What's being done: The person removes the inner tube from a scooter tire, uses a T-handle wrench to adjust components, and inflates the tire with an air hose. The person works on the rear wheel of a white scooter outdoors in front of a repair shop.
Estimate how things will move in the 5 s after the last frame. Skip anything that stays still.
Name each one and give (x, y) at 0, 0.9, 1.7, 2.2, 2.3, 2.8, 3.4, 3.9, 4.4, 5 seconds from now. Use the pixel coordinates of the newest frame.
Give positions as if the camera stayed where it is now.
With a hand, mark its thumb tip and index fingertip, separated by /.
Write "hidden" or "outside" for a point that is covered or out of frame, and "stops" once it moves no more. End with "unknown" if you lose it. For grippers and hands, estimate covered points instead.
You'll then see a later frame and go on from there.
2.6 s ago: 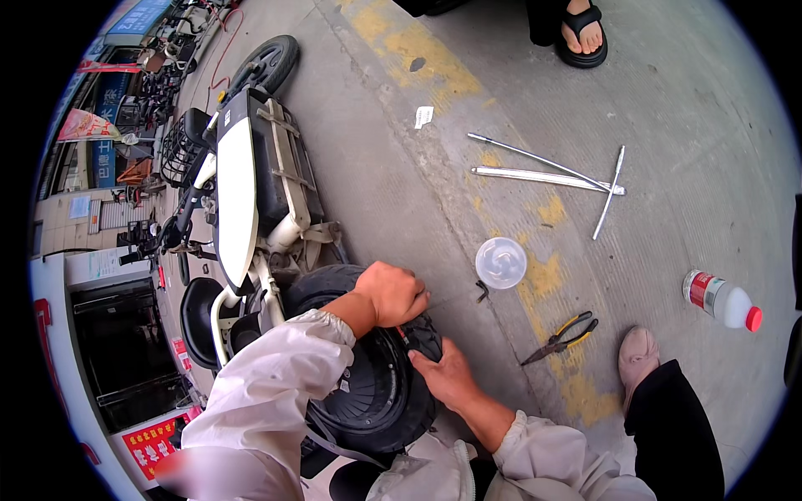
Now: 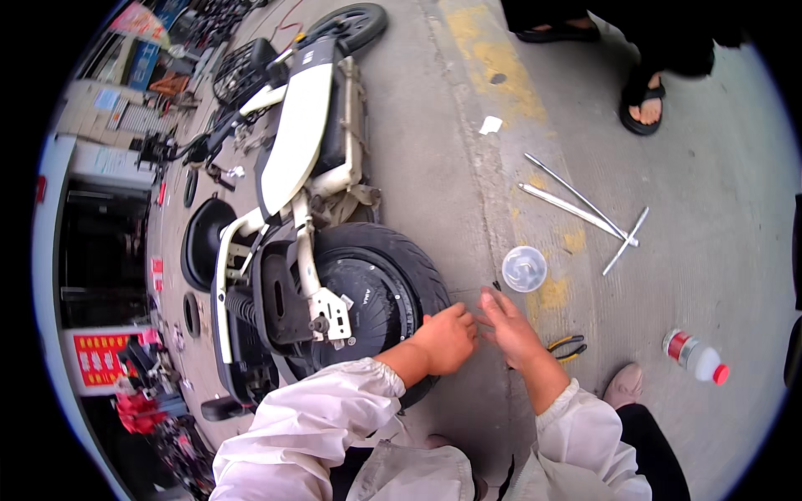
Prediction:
black rear scooter wheel with tire: (370, 307) (377, 324) (370, 321) (367, 322) stops
flat metal tire lever: (579, 213) (579, 213) (579, 213) (579, 213) (579, 213) (579, 213) (567, 209) (571, 215) (587, 234) (604, 285)
left hand: (462, 348)/(461, 341) (375, 402)/(383, 401) (415, 380)/(428, 381) (401, 381)/(412, 381) (401, 379)/(413, 379) (402, 380)/(414, 380) (408, 383)/(420, 381) (412, 383)/(427, 383) stops
right hand: (487, 299)/(485, 295) (441, 283)/(451, 277) (435, 358)/(445, 359) (434, 372)/(465, 377) (472, 371)/(504, 369) (581, 312)/(588, 299) (609, 231)/(609, 224) (604, 235)/(605, 225) (589, 270)/(583, 268) (602, 293)/(589, 292)

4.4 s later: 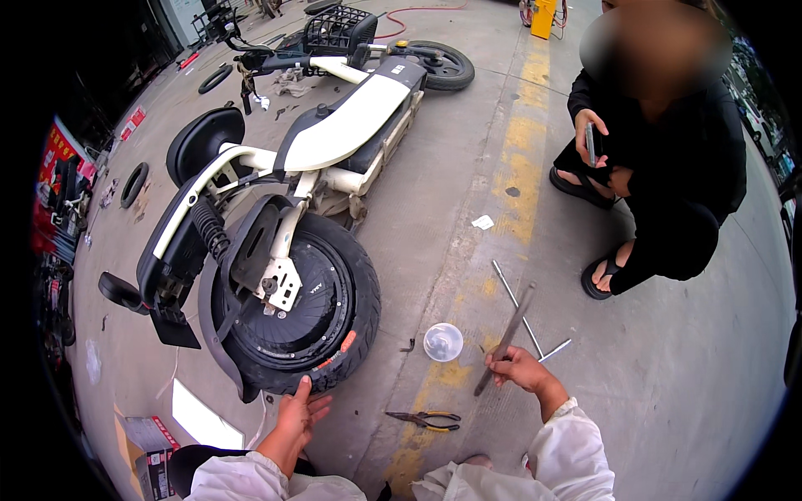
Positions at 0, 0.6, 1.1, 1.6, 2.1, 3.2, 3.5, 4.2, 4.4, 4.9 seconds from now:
flat metal tire lever: (505, 341) (499, 384) (498, 355) (502, 355) (504, 360) (554, 327) (550, 325) (556, 321) (555, 324) (506, 323)
right hand: (493, 367)/(488, 363) (494, 389)/(484, 383) (494, 357)/(496, 337) (502, 352)/(500, 347) (508, 357)/(507, 356) (548, 338)/(557, 324) (546, 340)/(553, 325) (555, 337)/(564, 320) (554, 336)/(562, 320) (510, 355)/(519, 334)

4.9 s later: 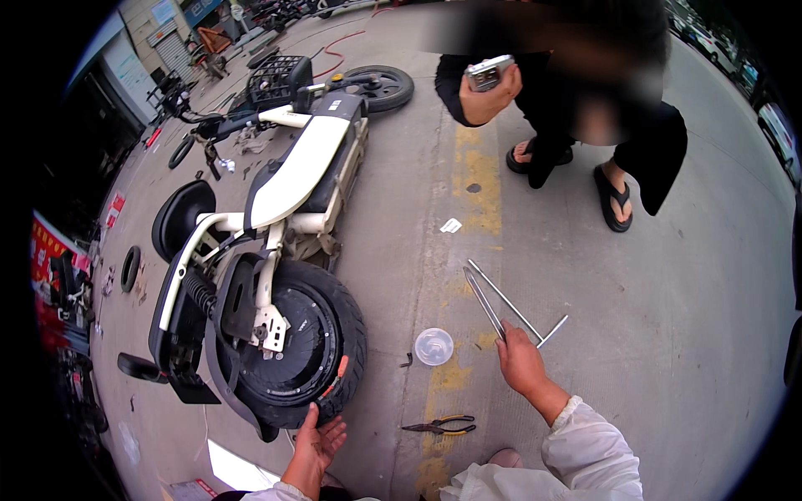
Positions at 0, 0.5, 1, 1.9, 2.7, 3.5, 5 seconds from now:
black rear scooter wheel with tire: (293, 343) (305, 345) (316, 341) (315, 336) (319, 339) stops
flat metal tire lever: (491, 316) (392, 408) (391, 404) (369, 399) (332, 400) (309, 402) (357, 415)
left hand: (310, 403)/(332, 413) (326, 404)/(340, 403) (338, 402)/(346, 395) (332, 401)/(339, 399) (332, 407)/(339, 400) (328, 410)/(333, 402) (323, 435)/(340, 419)
right hand: (501, 346)/(505, 324) (426, 432)/(401, 413) (417, 435)/(388, 410) (380, 424)/(360, 403) (348, 414)/(328, 398) (307, 409)/(305, 400) (384, 449)/(371, 416)

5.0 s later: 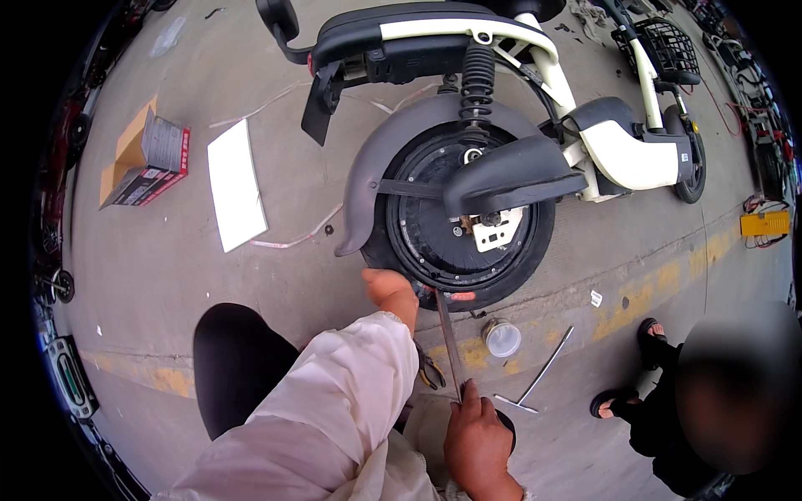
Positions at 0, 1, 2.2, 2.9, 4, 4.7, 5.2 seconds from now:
flat metal tire lever: (452, 354) (425, 343) (505, 422) stops
water bottle with red cap: hidden hidden (528, 428) (572, 366) stops
clear plastic parts tub: (501, 338) (501, 338) (501, 338) (482, 342) (437, 363) (437, 349) (434, 347)
round translucent plastic lid: (504, 339) (504, 339) (504, 339) (484, 343) (449, 383) (521, 387) (521, 387)
bent tire valve stem: hidden hidden hidden hidden hidden (455, 362) (490, 360)
left hand: (368, 277)/(391, 278) (366, 255)/(362, 252) (344, 235)/(363, 231) (411, 331)/(425, 338) (443, 333)/(444, 354) (435, 327)/(452, 343) (428, 328)/(451, 340)
right hand: (450, 410)/(474, 386) (401, 365)/(389, 374) (521, 441)/(539, 429) (470, 350)/(498, 329) (447, 391)/(452, 366) (458, 376)/(467, 362) (499, 364)/(498, 355)

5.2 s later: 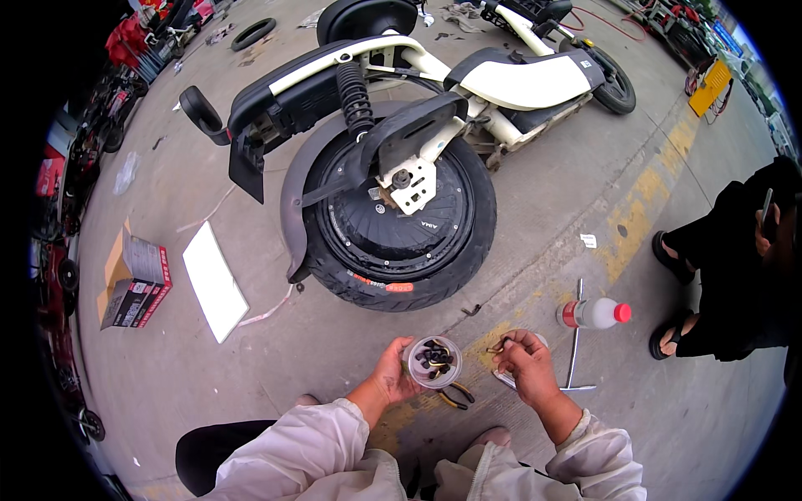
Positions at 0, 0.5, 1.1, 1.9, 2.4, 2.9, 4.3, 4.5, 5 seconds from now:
clear plastic parts tub: (434, 362) (444, 370) (487, 386) stops
bent tire valve stem: (496, 347) (532, 323) stops
left hand: (414, 339)/(445, 345) (420, 345)/(450, 358) (313, 249)/(319, 255) (318, 252)/(323, 259) (352, 271)/(351, 275) (371, 287)/(369, 292) (400, 303)/(394, 314) (406, 298)/(414, 318) (376, 290)/(374, 285)
right hand: (507, 346)/(504, 340) (460, 386)/(478, 334) (483, 270)/(498, 258) (483, 189)/(486, 201) (418, 291)/(417, 291) (427, 284)/(432, 286) (450, 275)/(455, 279) (473, 267)/(478, 273) (432, 287)/(436, 288)

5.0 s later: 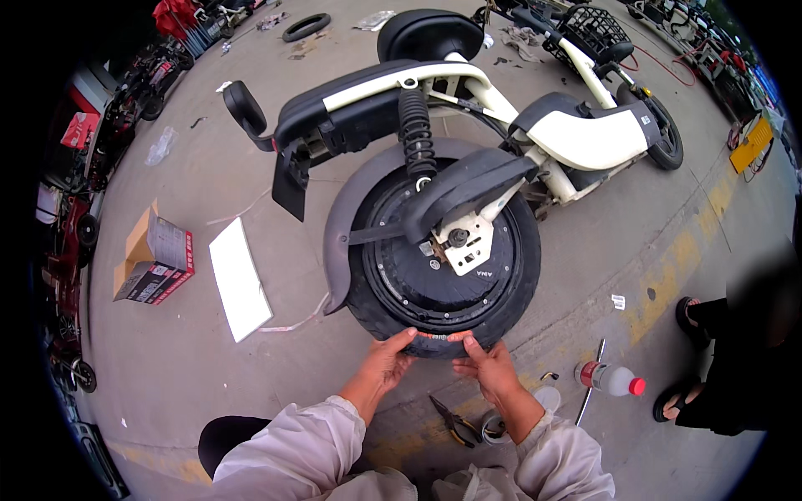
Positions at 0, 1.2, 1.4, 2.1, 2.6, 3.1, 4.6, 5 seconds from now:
black rear scooter wheel with tire: (444, 263) (443, 263) (449, 262) (438, 260) (426, 269) (423, 264) (458, 263) (445, 268)
flat metal tire lever: hidden (563, 448) (541, 427) (420, 381) (388, 377) (362, 353) (423, 348) (442, 353)
left hand: (413, 331)/(410, 323) (413, 333)/(414, 327) (423, 335)/(422, 326) (429, 335)/(429, 319) (428, 334)/(429, 318) (422, 338)/(425, 316) (402, 355)/(421, 347) (389, 351)/(406, 347)
right hand: (468, 336)/(469, 334) (566, 467)/(572, 467) (552, 456)/(554, 435) (471, 424)/(466, 386) (505, 441)/(501, 407) (483, 395)/(485, 380) (511, 403)/(510, 384) (536, 406)/(521, 377)

